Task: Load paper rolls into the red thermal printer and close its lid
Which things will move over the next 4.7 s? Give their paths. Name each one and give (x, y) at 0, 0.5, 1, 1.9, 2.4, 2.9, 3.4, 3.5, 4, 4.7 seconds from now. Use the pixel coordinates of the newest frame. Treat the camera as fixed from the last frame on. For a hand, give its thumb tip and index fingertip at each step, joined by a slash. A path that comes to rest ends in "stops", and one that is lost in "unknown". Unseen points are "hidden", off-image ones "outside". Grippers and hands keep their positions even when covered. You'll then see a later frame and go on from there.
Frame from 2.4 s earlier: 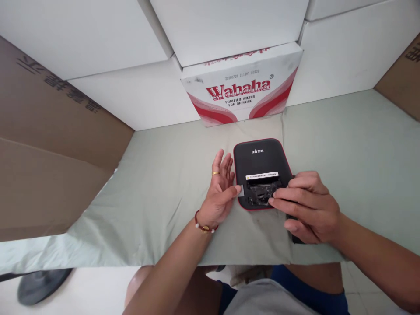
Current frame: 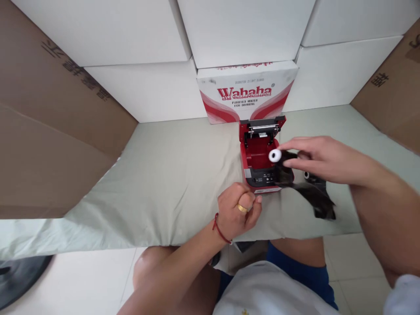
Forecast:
black paper roll with white core: (283, 161) (258, 156) (260, 158) (260, 158) (260, 158) (260, 158) (260, 158) (260, 158) (259, 159) (314, 172)
left hand: (256, 197)/(257, 203) (261, 200)/(272, 187) (268, 205)/(282, 187) (241, 174)/(247, 153) (244, 168)/(243, 158) (247, 171)/(238, 150) (248, 170)/(232, 148) (246, 169)/(232, 153) (255, 191)/(257, 183) (254, 192)/(265, 186)
right hand: (283, 162)/(273, 153) (262, 154)/(258, 152) (282, 115)/(276, 107) (290, 160)/(274, 161) (288, 172)/(272, 167) (289, 186)/(273, 181) (283, 184)/(275, 185) (285, 179)/(277, 184) (262, 155)/(260, 156) (306, 171)/(306, 167)

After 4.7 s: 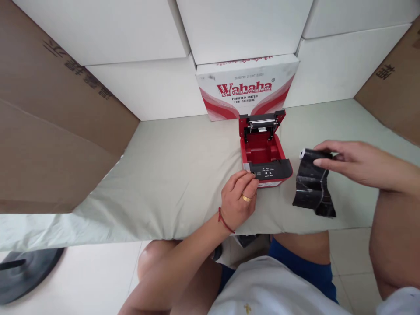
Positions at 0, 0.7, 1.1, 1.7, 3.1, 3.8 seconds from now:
black paper roll with white core: (313, 166) (291, 196) stops
black paper roll with white core: (326, 203) (317, 178) (300, 166) (257, 150) hidden hidden
left hand: (254, 187)/(264, 182) (255, 186)/(263, 182) (255, 186)/(260, 179) (258, 193)/(272, 183) (270, 188)/(289, 171) (254, 176)/(248, 155)
right hand: (306, 166)/(306, 163) (313, 177)/(310, 171) (299, 159)/(287, 151) (262, 148)/(258, 144) (287, 156)/(270, 154) (281, 186)/(267, 177)

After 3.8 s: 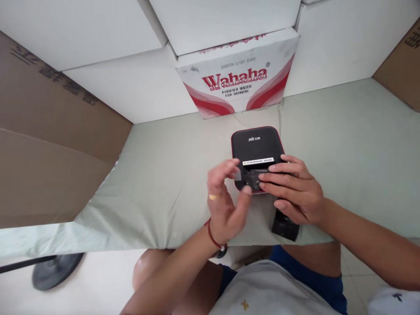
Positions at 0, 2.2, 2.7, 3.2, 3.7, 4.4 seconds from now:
black paper roll with white core: (286, 224) (286, 224) (294, 202) (315, 314) (291, 306) (255, 160)
left hand: (243, 185)/(232, 164) (234, 182)/(230, 178) (230, 149)/(226, 149) (274, 262)/(267, 224) (291, 304)/(296, 255) (260, 207)/(264, 187)

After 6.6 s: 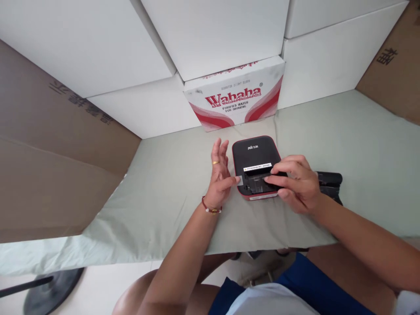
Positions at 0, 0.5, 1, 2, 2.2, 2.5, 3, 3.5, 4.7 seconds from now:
black paper roll with white core: hidden hidden (246, 168) (292, 192) (280, 214) stops
black paper roll with white core: (330, 184) (330, 184) (330, 184) (330, 184) (330, 184) (328, 187) (299, 185) (248, 163) hidden
left hand: (242, 178)/(222, 141) (243, 178)/(228, 143) (235, 164)/(233, 147) (238, 162)/(237, 152) (235, 161)/(235, 153) (235, 161)/(235, 154) (234, 161)/(234, 154) (232, 166)/(230, 153) (242, 185)/(240, 163)
right hand: (281, 189)/(265, 179) (274, 202)/(260, 191) (259, 158)/(263, 166) (298, 172)/(302, 172) (311, 165)/(306, 160) (320, 177)/(320, 171) (298, 179)/(298, 164) (253, 160)/(250, 160) (280, 164)/(261, 167)

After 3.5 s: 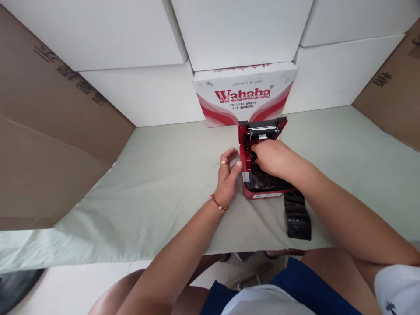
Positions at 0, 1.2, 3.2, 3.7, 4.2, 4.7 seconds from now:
black paper roll with white core: (297, 210) (297, 210) (297, 210) (297, 210) (309, 174) (259, 162)
black paper roll with white core: (258, 160) hidden (286, 156) (331, 210) stops
left hand: (239, 162)/(236, 150) (251, 182)/(252, 159) (247, 162)/(242, 146) stops
right hand: (258, 159)/(254, 159) (290, 164)/(270, 165) (293, 157)/(286, 148) (305, 178)/(298, 170) (297, 168)/(284, 159) (260, 157)/(257, 158)

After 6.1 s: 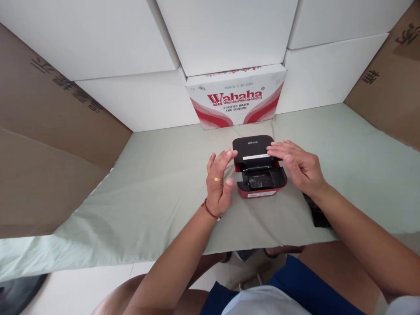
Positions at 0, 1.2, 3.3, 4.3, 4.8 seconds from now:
black paper roll with white core: (318, 212) (318, 212) hidden (253, 162) hidden
left hand: (233, 181)/(235, 153) (242, 176)/(230, 144) (238, 162)/(234, 152) (255, 194)/(264, 186) (256, 193)/(268, 186)
right hand: (284, 156)/(264, 157) (274, 192)/(267, 192) unknown

